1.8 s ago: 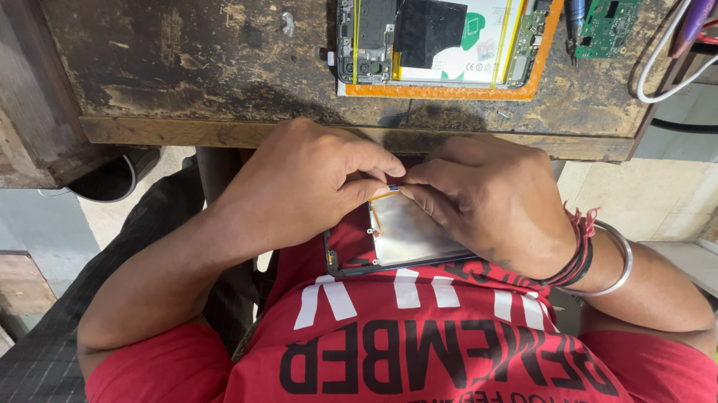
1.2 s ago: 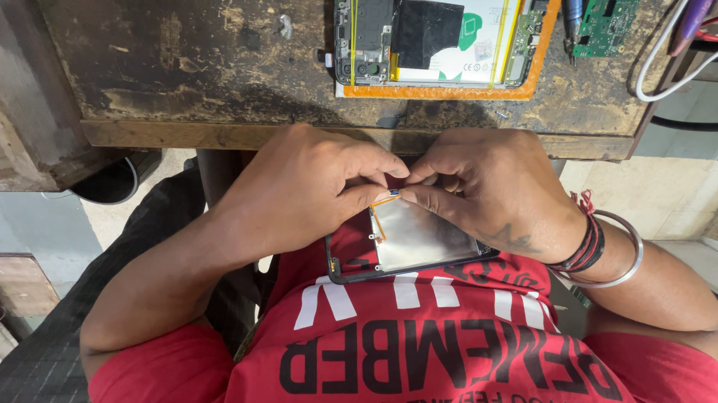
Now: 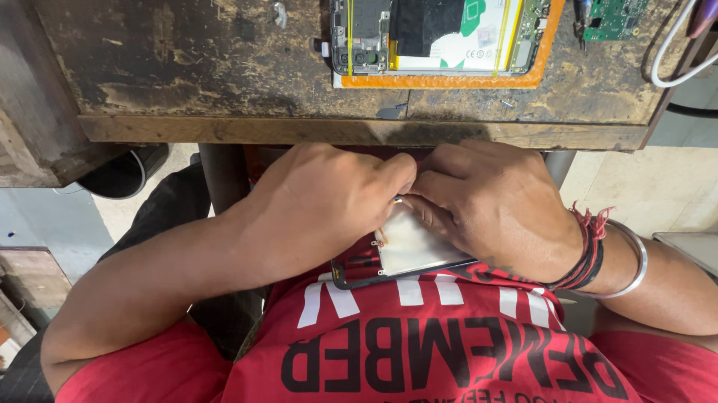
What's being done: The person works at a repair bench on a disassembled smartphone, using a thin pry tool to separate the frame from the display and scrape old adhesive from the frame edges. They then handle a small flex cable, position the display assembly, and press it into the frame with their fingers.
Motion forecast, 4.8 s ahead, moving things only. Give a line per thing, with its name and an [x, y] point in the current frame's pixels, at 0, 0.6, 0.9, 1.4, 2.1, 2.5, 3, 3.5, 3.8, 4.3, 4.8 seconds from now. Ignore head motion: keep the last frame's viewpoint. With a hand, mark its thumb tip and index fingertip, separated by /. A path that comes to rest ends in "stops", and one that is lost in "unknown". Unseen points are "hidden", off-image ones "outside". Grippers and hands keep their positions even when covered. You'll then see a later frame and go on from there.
right hand: [415, 209]/[420, 191] [416, 210]/[420, 191] [414, 212]/[417, 190] [411, 208]/[408, 187] [415, 211]/[422, 199] [414, 208]/[411, 189] [415, 210]/[412, 190] [417, 211]/[413, 188] [417, 214]/[414, 191] [424, 210]/[417, 187] [439, 199]/[447, 184]

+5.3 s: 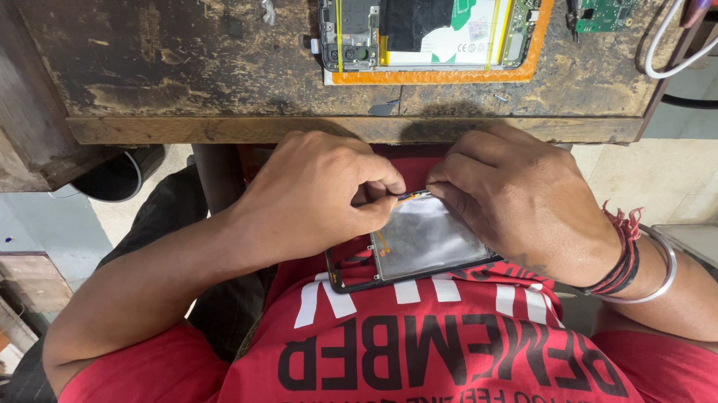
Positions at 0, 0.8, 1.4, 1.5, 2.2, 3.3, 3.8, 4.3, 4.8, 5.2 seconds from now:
left hand: [387, 203]/[393, 194] [384, 203]/[393, 192] [384, 203]/[395, 191] [384, 203]/[395, 191] [393, 205]/[387, 180] [387, 206]/[391, 191] [391, 201]/[395, 189] [400, 198]/[378, 199] [390, 198]/[365, 199] [395, 200]/[375, 203]
right hand: [435, 194]/[442, 180] [417, 199]/[419, 181] [420, 203]/[419, 184] [425, 202]/[418, 185] [415, 207]/[413, 186] [414, 208]/[418, 187] [431, 203]/[421, 187] [430, 205]/[421, 187] [426, 201]/[425, 182] [423, 200]/[419, 180]

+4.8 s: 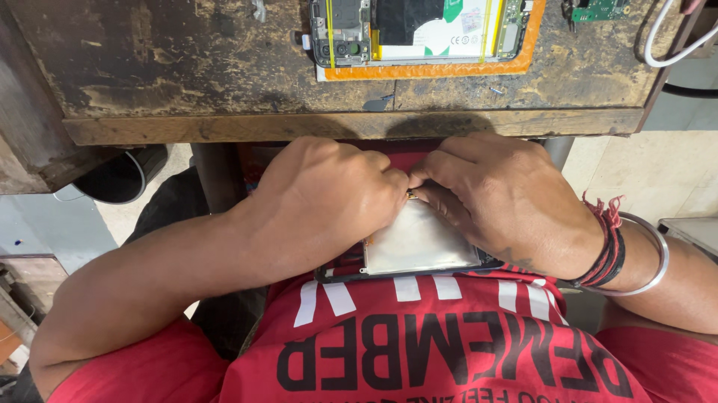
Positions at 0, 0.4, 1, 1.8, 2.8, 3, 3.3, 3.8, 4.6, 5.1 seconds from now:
black phone frame with silver metal plate: [403, 235] [402, 235] [400, 234] [400, 234] [406, 234] [411, 225] [415, 186] [419, 142] stops
left hand: [392, 194]/[367, 196] [396, 196]/[376, 199] [391, 200]/[387, 195] [386, 198]/[387, 190] [394, 195]/[389, 180] [397, 179]/[390, 169] [401, 149]/[403, 110] [387, 129]/[393, 72] [395, 112]/[404, 82] [397, 109]/[406, 85]
right hand: [428, 197]/[427, 178] [425, 196]/[421, 175] [422, 198]/[417, 174] [422, 198]/[417, 172] [424, 203]/[425, 167] [455, 186]/[457, 160] [495, 151]/[491, 133] [513, 103]/[509, 90] [513, 100]/[512, 89] [518, 102]/[514, 94]

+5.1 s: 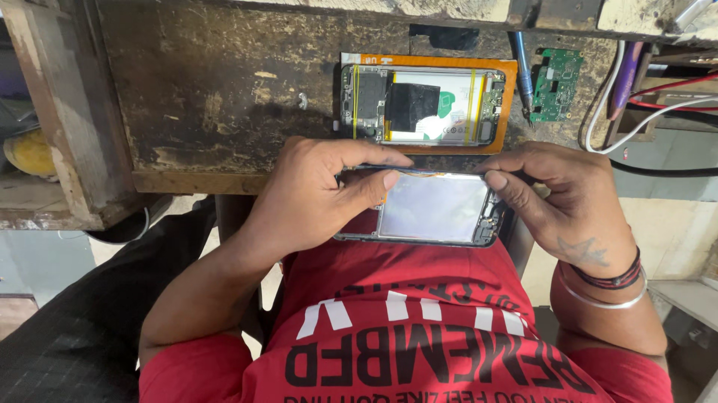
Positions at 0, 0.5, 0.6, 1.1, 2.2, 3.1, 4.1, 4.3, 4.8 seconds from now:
right hand: [492, 177]/[489, 171] [473, 181]/[482, 160] [456, 198]/[453, 176] [445, 202]/[429, 176] [435, 198]/[425, 172] [440, 204]/[421, 176] [435, 203]/[416, 174] [436, 204]/[415, 174] [430, 203]/[411, 175]

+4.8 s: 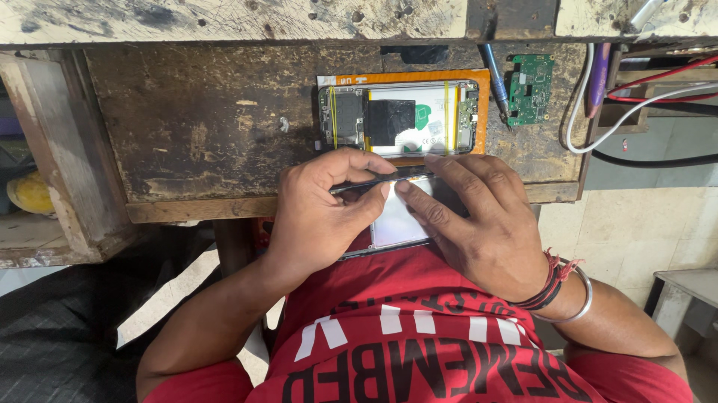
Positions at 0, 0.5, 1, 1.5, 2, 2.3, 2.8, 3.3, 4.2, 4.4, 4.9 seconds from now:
left hand: [387, 187]/[387, 169] [382, 183]/[382, 164] [383, 184]/[381, 167] [382, 190]/[382, 165] [381, 194]/[382, 162] [385, 193]/[383, 156] [386, 192]/[384, 151] [388, 193]/[385, 148] [380, 180]/[383, 156] [377, 181]/[380, 158] [373, 179]/[378, 159]
right hand: [421, 213]/[399, 187] [417, 213]/[403, 185] [416, 213]/[401, 184] [414, 214]/[399, 185] [420, 216]/[403, 185] [420, 216]/[403, 183] [413, 217]/[394, 183] [410, 219]/[390, 182] stops

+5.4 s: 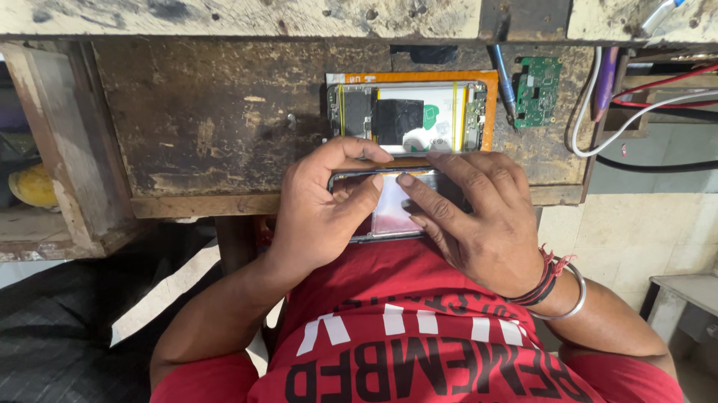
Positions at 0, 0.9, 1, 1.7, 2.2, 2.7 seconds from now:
black phone frame with silver metal plate: [403, 204] [404, 204] [404, 203] [405, 188] [407, 185] [402, 189]
left hand: [378, 177]/[381, 160] [378, 179]/[380, 162] [379, 175]/[380, 156] [374, 165]/[379, 140] [342, 148]/[372, 131] [334, 153]/[362, 133]
right hand: [415, 216]/[402, 180] [413, 216]/[393, 181] [417, 218]/[403, 181] [431, 230]/[460, 151] [442, 231]/[460, 173] [466, 221]/[459, 210]

